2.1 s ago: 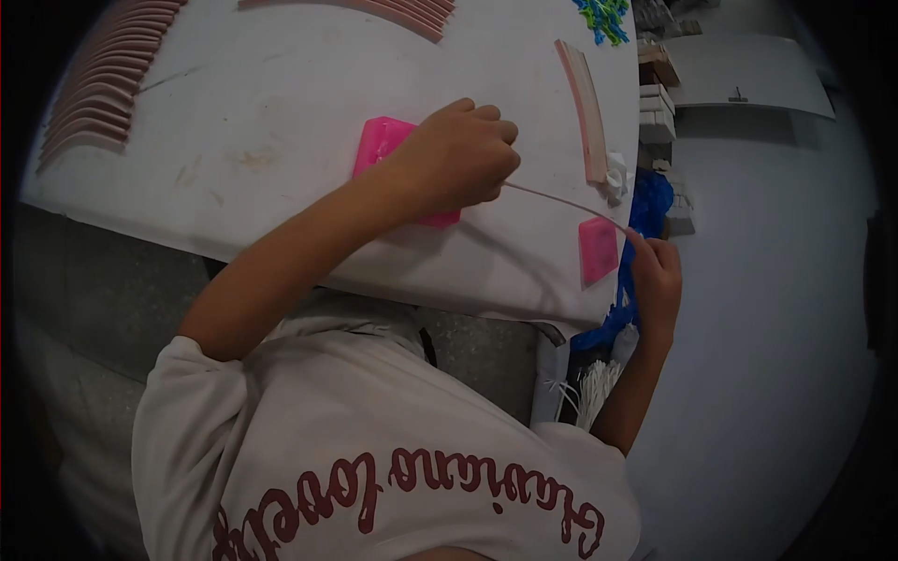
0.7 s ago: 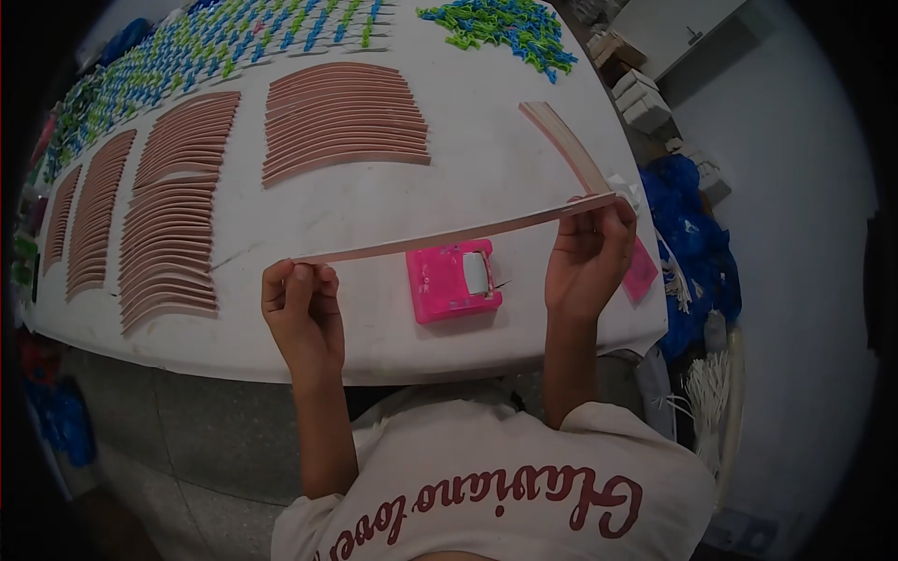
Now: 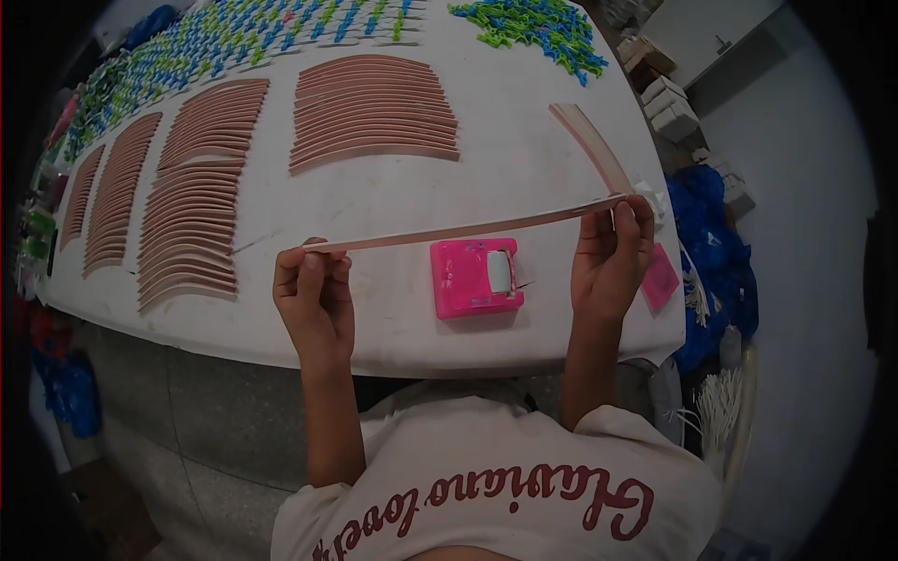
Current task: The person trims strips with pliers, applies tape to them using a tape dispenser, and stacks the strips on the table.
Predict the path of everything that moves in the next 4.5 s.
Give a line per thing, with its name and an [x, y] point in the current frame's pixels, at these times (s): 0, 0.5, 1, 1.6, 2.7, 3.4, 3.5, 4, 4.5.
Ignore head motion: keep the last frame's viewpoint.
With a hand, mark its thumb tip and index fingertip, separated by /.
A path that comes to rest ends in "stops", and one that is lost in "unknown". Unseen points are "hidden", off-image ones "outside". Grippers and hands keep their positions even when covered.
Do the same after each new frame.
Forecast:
pink strip: [464, 231] [433, 216] [434, 272] [398, 266] [540, 400] [477, 199] [484, 183] [525, 212] [505, 203]
left hand: [307, 256]/[303, 253] [286, 260]/[282, 262] [272, 272]/[270, 263] [241, 300]/[235, 288] [386, 310]/[404, 285] [317, 243]/[316, 215] [316, 242]/[316, 212] [366, 261]/[364, 233] [372, 239]/[361, 234]
right hand: [626, 206]/[633, 198] [594, 205]/[603, 189] [582, 214]/[588, 184] [561, 201]/[571, 186] [397, 230]/[396, 190] [521, 216]/[547, 213] [467, 268]/[504, 277] [474, 240]/[509, 261] [568, 203]/[605, 208]

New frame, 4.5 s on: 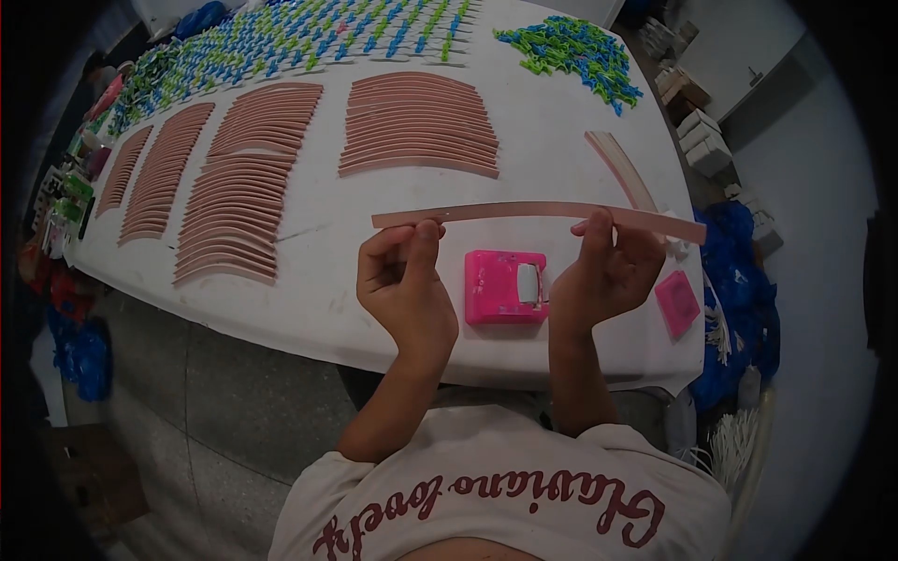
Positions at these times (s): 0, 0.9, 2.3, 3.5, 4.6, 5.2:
pink strip: [536, 209] [463, 197] [424, 185] [422, 165] [426, 171] [426, 171]
pink strip: hidden hidden hidden hidden [630, 182] [419, 276]
left hand: [417, 231]/[408, 226] [352, 234]/[317, 232] [341, 200]/[335, 182] [338, 182]/[327, 164] [398, 257]/[394, 237] [327, 283]/[316, 264]
right hand: [591, 214]/[624, 220] [600, 196]/[602, 192] [511, 206]/[515, 193] [505, 185]/[511, 173] [645, 202]/[651, 202] [527, 271]/[525, 260]

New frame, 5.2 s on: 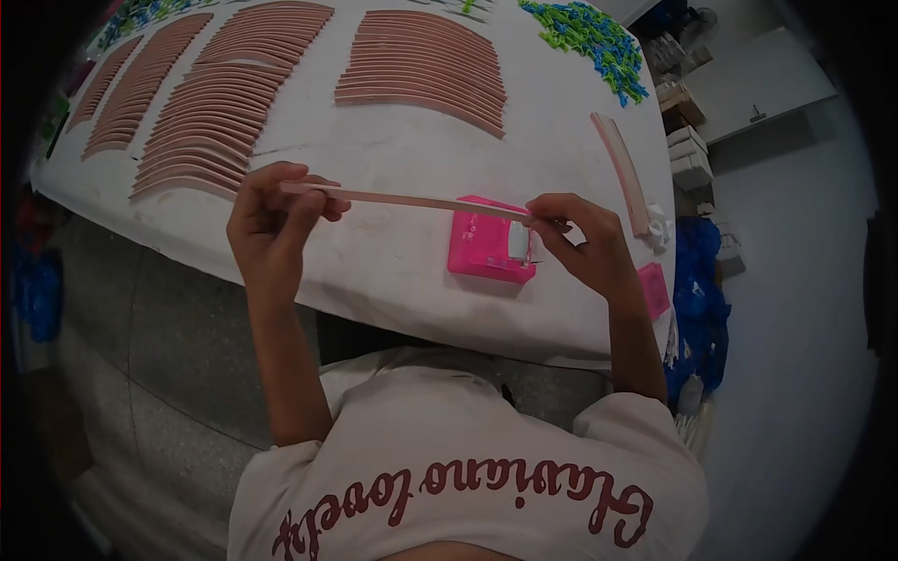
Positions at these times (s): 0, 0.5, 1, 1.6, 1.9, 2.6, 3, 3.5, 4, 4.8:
pink strip: [425, 202] [456, 171] [462, 160] [455, 209] [546, 241] [659, 278] [594, 220] [492, 167] [428, 129] [417, 135]
left hand: [317, 193]/[308, 169] [351, 146]/[350, 123] [352, 151]/[353, 133] [376, 196]/[375, 189] [471, 223]/[472, 214] [603, 264]/[616, 257] [489, 205]/[478, 187] [345, 165]/[342, 158] [327, 124]/[323, 104] [329, 118]/[323, 102]
right hand: [535, 222]/[537, 210] [540, 232]/[534, 222] [525, 234]/[518, 218] [550, 249]/[533, 236] [616, 273]/[602, 260] [717, 310]/[726, 307] [692, 248]/[698, 244] [637, 190]/[640, 185] [526, 155]/[532, 142] [512, 152]/[518, 143]

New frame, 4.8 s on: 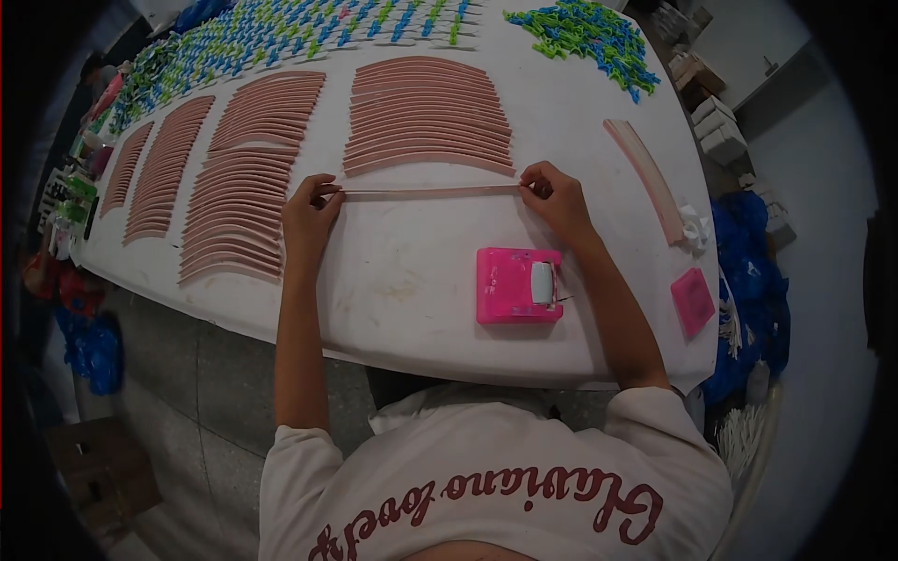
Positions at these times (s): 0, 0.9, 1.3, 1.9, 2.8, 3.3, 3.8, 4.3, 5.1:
bundle of pink strips: [650, 178] [650, 178] [650, 178] [650, 178] [650, 178] [646, 165] [646, 167] [648, 171] [636, 200]
left hand: [340, 194]/[332, 179] [342, 186]/[333, 171] [341, 183]/[331, 170] [342, 181]/[331, 173] [339, 186]/[330, 176] [334, 185]/[330, 184] [331, 183]/[330, 185] [330, 183]/[330, 184] [609, 187]/[636, 147]

